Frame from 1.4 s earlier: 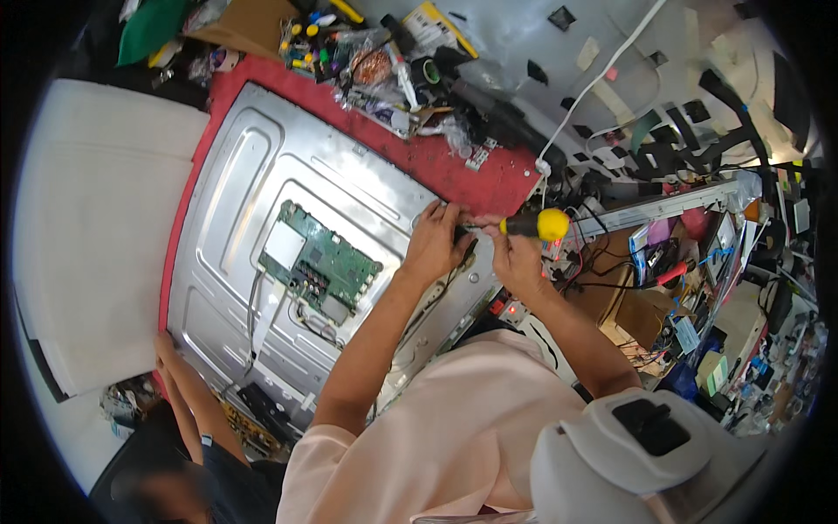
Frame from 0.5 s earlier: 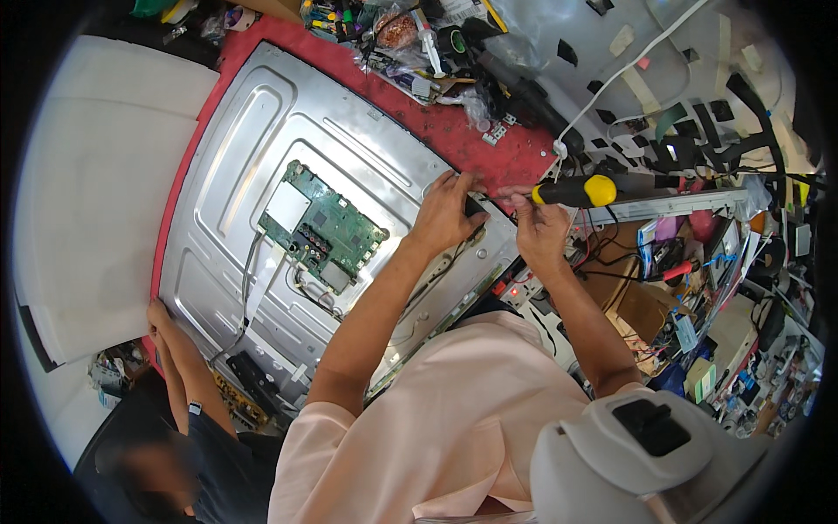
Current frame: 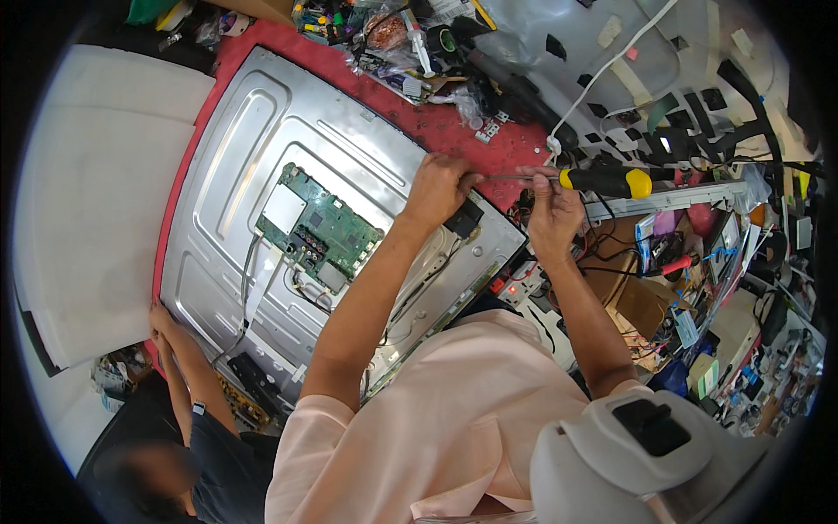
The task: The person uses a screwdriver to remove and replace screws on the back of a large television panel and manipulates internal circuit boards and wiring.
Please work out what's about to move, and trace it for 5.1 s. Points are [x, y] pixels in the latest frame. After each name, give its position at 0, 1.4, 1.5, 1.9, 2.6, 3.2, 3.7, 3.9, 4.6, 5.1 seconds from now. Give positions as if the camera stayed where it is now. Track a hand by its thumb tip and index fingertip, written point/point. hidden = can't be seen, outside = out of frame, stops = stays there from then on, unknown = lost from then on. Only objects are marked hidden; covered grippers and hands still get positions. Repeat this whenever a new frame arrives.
yellow and black screwdriver: [583, 179] [587, 160] [591, 164] [595, 169] [607, 164] [626, 179] [613, 180] [586, 184] [568, 187] [511, 198]
left hand: [477, 179]/[469, 175] [477, 161]/[475, 147] [478, 162]/[481, 149] [482, 159]/[486, 161] [471, 146]/[474, 158] [484, 157]/[488, 174] [468, 162]/[462, 155] [455, 183]/[466, 174] [455, 197]/[475, 191] [454, 198]/[475, 189]
right hand: [536, 175]/[532, 170] [546, 151]/[540, 145] [548, 154]/[540, 148] [550, 159]/[542, 153] [559, 157]/[551, 149] [567, 167]/[558, 161] [554, 177]/[546, 173] [531, 185]/[524, 187] [517, 190]/[512, 192] [496, 209]/[486, 198]

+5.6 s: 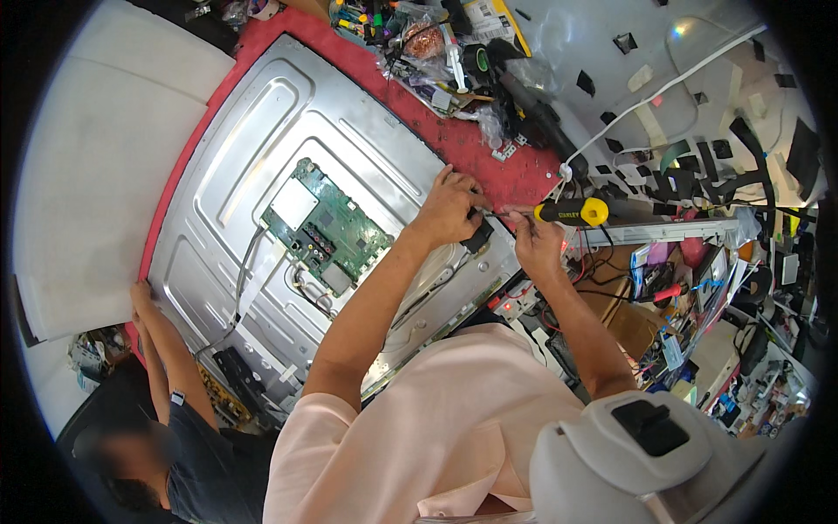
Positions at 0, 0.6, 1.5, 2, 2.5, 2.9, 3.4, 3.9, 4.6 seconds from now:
yellow and black screwdriver: [557, 211] [573, 207] [567, 213] [581, 213] [576, 216] [607, 219] [618, 227] stops
left hand: [474, 220]/[488, 210] [482, 216]/[481, 205] [469, 221]/[480, 205] [482, 218]/[480, 210] [479, 219]/[478, 211] [483, 196]/[484, 199] [493, 194]/[494, 210] [494, 204]/[493, 214] [490, 211]/[489, 215]
right hand: [515, 215]/[511, 210] [522, 207]/[518, 205] [520, 212]/[517, 210] [533, 206]/[524, 205] [529, 212]/[522, 209] [555, 207]/[547, 204] [568, 213]/[559, 208] stops

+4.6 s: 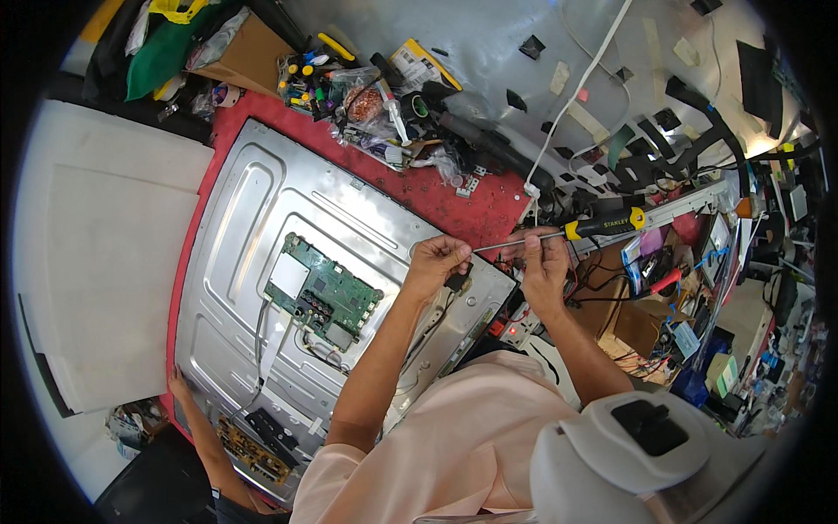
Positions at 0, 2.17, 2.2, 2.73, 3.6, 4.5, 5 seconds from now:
yellow and black screwdriver: [587, 228] [553, 227] [553, 227] [522, 242] [518, 230] [487, 227] [479, 238]
left hand: [465, 246]/[466, 250] [442, 255]/[459, 224] [442, 255]/[459, 225] [446, 255]/[465, 228] [448, 257]/[468, 232] [460, 247]/[469, 234] [451, 250]/[466, 229]
right hand: [531, 236]/[525, 235] [504, 237]/[498, 240] [504, 237]/[498, 240] [485, 253]/[482, 249] [482, 243]/[480, 241] [487, 233]/[473, 183] [480, 247]/[470, 182]

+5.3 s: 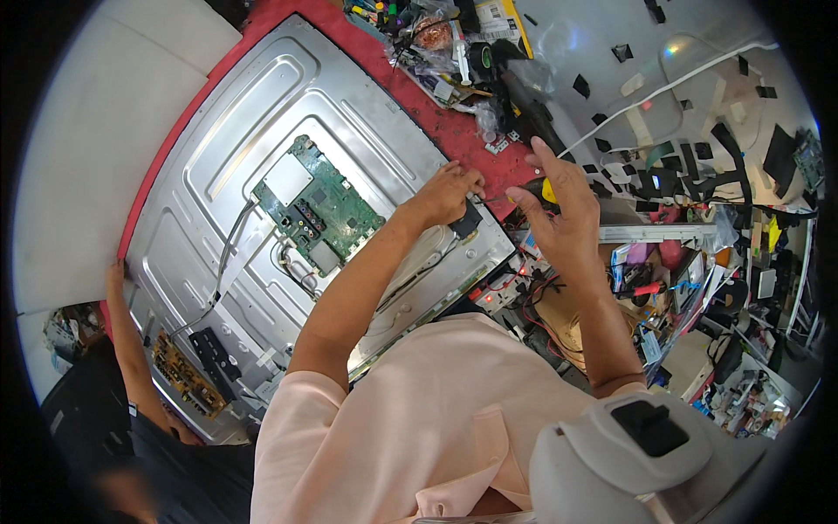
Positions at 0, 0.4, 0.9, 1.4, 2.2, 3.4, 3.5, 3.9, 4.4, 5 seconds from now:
left hand: [457, 200]/[480, 185] [457, 198]/[481, 185] [454, 199]/[482, 184] [457, 199]/[483, 183] [478, 211]/[476, 200] [479, 214]/[479, 202] [482, 214]/[481, 203] [480, 234]/[480, 181] [480, 234]/[481, 181] [475, 213]/[473, 203]
right hand: [521, 195]/[535, 140] [523, 190]/[550, 127] [524, 194]/[536, 135] [521, 190]/[541, 129] [531, 185]/[540, 161] [535, 189]/[544, 136] [527, 203]/[538, 139] [524, 200]/[548, 133] [530, 192]/[553, 160] [541, 197]/[546, 169]

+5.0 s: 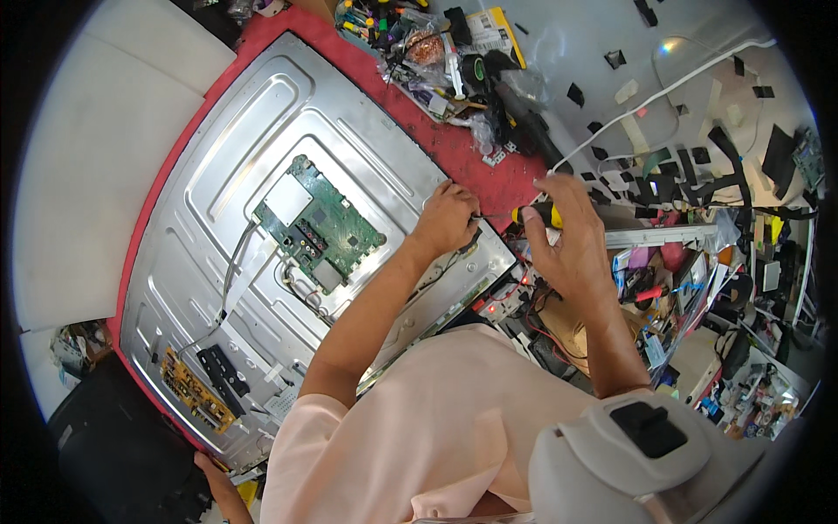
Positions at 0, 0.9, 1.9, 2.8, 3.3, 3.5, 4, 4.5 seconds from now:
yellow and black screwdriver: [534, 215] [541, 221] [553, 219] [590, 226] [601, 224] [570, 201] [494, 188] [533, 177]
left hand: [475, 226]/[472, 216] [472, 226]/[469, 218] [471, 226]/[468, 217] [477, 217]/[474, 213] [489, 188]/[486, 186] [451, 190]/[450, 183] [380, 194]/[369, 191] [380, 188]/[377, 186]
right hand: [538, 212]/[542, 184] [541, 232]/[548, 201] [556, 217]/[567, 193] [604, 225]/[626, 208] [624, 226]/[639, 213] [596, 211]/[608, 194] [517, 192]/[527, 173] [563, 184]/[586, 160]

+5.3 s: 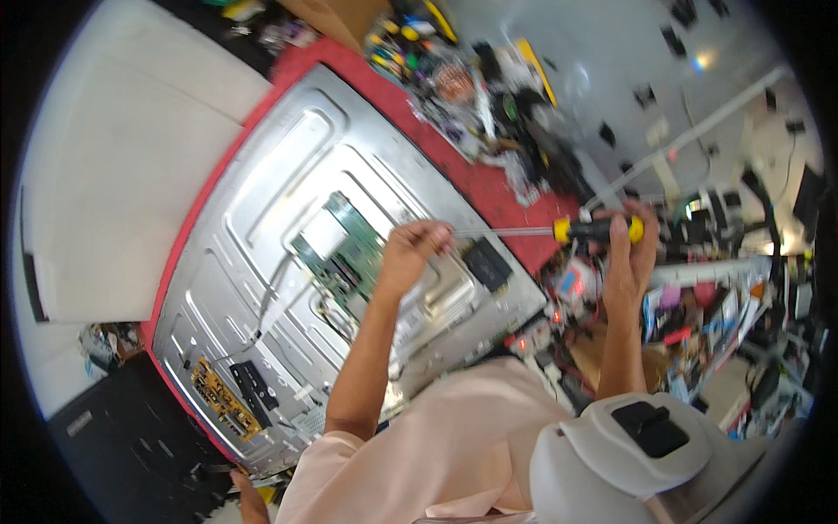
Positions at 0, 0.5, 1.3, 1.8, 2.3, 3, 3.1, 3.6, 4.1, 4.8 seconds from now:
yellow and black screwdriver: [577, 231] [561, 203] [559, 171] [516, 135] [496, 126] [406, 109] [397, 108] [392, 110] [404, 111] [401, 111]
left hand: [442, 230]/[448, 231] [421, 208]/[432, 210] [415, 187]/[424, 178] [434, 183]/[433, 157] [434, 184]/[434, 158] [433, 184]/[434, 156] [434, 183]/[435, 156] [436, 180]/[436, 153] [404, 168]/[402, 155] [404, 205]/[401, 202]
right hand: [619, 220]/[623, 202] [603, 191]/[606, 177] [583, 158]/[603, 141] [531, 121]/[553, 100] [507, 110]/[525, 88] [402, 109]/[387, 58] [391, 116]/[379, 62] [384, 115]/[370, 59] [397, 110]/[388, 55] [399, 110]/[377, 53]

